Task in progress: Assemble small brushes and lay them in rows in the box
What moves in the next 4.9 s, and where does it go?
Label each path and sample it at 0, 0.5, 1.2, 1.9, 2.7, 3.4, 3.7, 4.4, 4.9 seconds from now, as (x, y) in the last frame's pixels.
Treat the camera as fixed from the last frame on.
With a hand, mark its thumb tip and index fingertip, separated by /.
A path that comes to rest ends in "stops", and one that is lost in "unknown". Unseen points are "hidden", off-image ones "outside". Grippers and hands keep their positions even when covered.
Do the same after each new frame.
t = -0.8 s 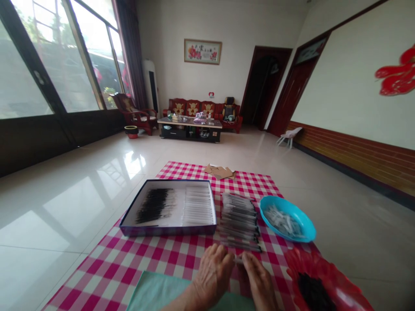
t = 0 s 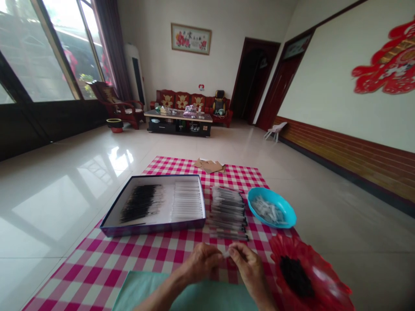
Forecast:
translucent pen barrel: (219, 256) (217, 251) (218, 253) (223, 259) (215, 248) (216, 251) (217, 251) (216, 253) (190, 194)
translucent white pen cap: (227, 254) (227, 247) (228, 246) (232, 249) (240, 241) (302, 260) (276, 216) hidden hidden
left hand: (223, 255)/(218, 270) (222, 250)/(223, 257) (226, 253)/(226, 262) (229, 254)/(225, 270) (218, 250)/(215, 263) (217, 250)/(217, 260) (217, 250)/(217, 260) (217, 250)/(218, 258) (192, 192)/(194, 193)
right hand: (230, 249)/(230, 249) (233, 243)/(228, 240) (238, 245)/(228, 238) (238, 247)/(228, 241) (243, 243)/(238, 236) (300, 258)/(299, 256) (277, 218)/(275, 216) (229, 252)/(223, 245) (230, 250)/(224, 245)

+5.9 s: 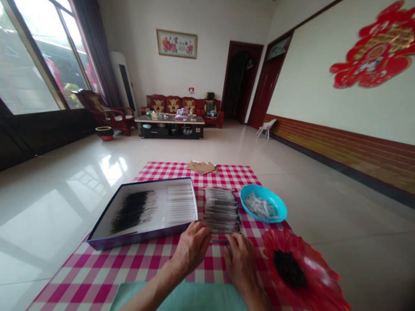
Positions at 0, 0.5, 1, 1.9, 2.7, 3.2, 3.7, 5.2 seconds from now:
translucent pen barrel: (218, 241) (220, 239) (216, 243) (207, 253) stops
left hand: (210, 234)/(215, 234) (218, 250)/(222, 248) (203, 247)/(211, 246) (212, 251)/(214, 254) stops
right hand: (229, 246)/(225, 235) (224, 248)/(220, 241) (230, 245)/(227, 242) (224, 249)/(221, 241) (224, 250)/(221, 238) (224, 251)/(221, 242) (225, 248)/(221, 245) (224, 247)/(221, 246)

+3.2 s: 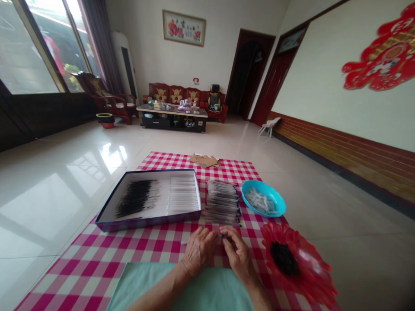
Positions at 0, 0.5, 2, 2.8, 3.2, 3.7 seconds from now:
black pen tip: (223, 235) (223, 235) hidden (235, 230) hidden hidden
right hand: (225, 239)/(222, 231) (226, 237)/(222, 234) (226, 235)/(223, 235) (237, 233)/(234, 226) (281, 239)/(278, 233) (226, 239)/(221, 237)

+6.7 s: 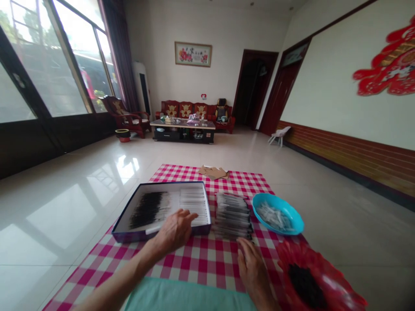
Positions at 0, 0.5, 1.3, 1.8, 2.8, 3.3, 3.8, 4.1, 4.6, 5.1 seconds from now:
translucent pen barrel: (172, 225) (207, 256) (214, 236) (221, 253) (225, 264) (224, 254) (228, 260) (225, 254) (228, 260) (223, 249)
translucent white pen cap: (152, 231) (185, 263) (227, 252) (229, 255) (234, 261) (232, 251) (237, 251) (235, 250) (248, 247) (249, 231)
left hand: (189, 222)/(198, 217) (220, 254)/(226, 235) (209, 226)/(209, 226) (218, 253)/(218, 258) (228, 260)/(225, 275) (228, 256)/(227, 265) (233, 257)/(230, 267) (229, 254)/(229, 262) (228, 257)/(228, 268) (224, 253)/(224, 252)
right hand: (242, 250)/(237, 240) (229, 255)/(225, 248) (234, 250)/(223, 253) (232, 249)/(231, 258) (235, 253)/(233, 255) (236, 247)/(233, 248) (244, 249)/(236, 245) (241, 248)/(237, 245) (253, 245)/(247, 240) (249, 232)/(248, 226)

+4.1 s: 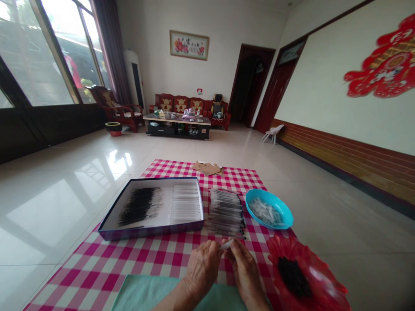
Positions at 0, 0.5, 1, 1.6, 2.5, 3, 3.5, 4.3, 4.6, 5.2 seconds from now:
translucent pen barrel: (217, 250) (220, 255) (215, 244) (215, 245) (188, 197) (188, 196) hidden hidden hidden hidden
translucent white pen cap: (227, 245) (241, 242) (241, 226) (261, 209) hidden hidden hidden hidden hidden hidden
translucent pen barrel: hidden hidden hidden hidden hidden (222, 236) (218, 244) (220, 239) (219, 244) (211, 250)
left hand: (221, 249)/(221, 257) (220, 253)/(220, 263) (216, 249)/(217, 248) (215, 249)/(216, 249) (189, 198)/(190, 198) (189, 196)/(190, 196) (211, 230)/(214, 231) (206, 243)/(212, 243) (212, 245)/(216, 243) (218, 249)/(220, 251)
right hand: (233, 243)/(229, 240) (245, 240)/(240, 235) (242, 228)/(241, 222) (260, 214)/(258, 210) (229, 246)/(224, 238) (237, 244)/(230, 233) (230, 246)/(227, 237) (234, 243)/(235, 234) (230, 244)/(227, 245) (228, 245)/(223, 246)

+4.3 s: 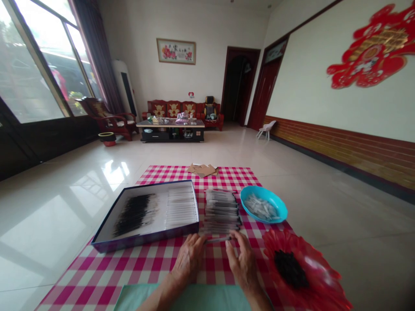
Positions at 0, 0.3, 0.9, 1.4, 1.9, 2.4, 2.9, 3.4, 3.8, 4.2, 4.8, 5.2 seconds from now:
translucent pen barrel: (216, 239) (215, 244) (207, 251) stops
black pen tip: (230, 238) (228, 240) (224, 242) (221, 244) (222, 244) (221, 244) (221, 243) (222, 243) (222, 243) (222, 245) (222, 244) (262, 235)
left hand: (203, 244)/(209, 244) (208, 246)/(212, 244) (214, 249)/(217, 251) (214, 247)/(217, 250) (215, 246)/(217, 248) (214, 246)/(217, 248) (214, 247)/(217, 248) (214, 246)/(216, 249) (214, 247)/(216, 249) (214, 246)/(218, 247) (214, 246)/(216, 249) (213, 246)/(215, 249)
right hand: (230, 242)/(230, 232) (226, 243)/(223, 244) (224, 244)/(219, 246) (223, 247)/(219, 237) (224, 245)/(221, 242) (224, 243)/(221, 242) (225, 242)/(222, 242) (225, 242)/(221, 241) (224, 244)/(222, 237) (224, 245)/(221, 242) (225, 244)/(221, 241) (262, 241)/(257, 233)

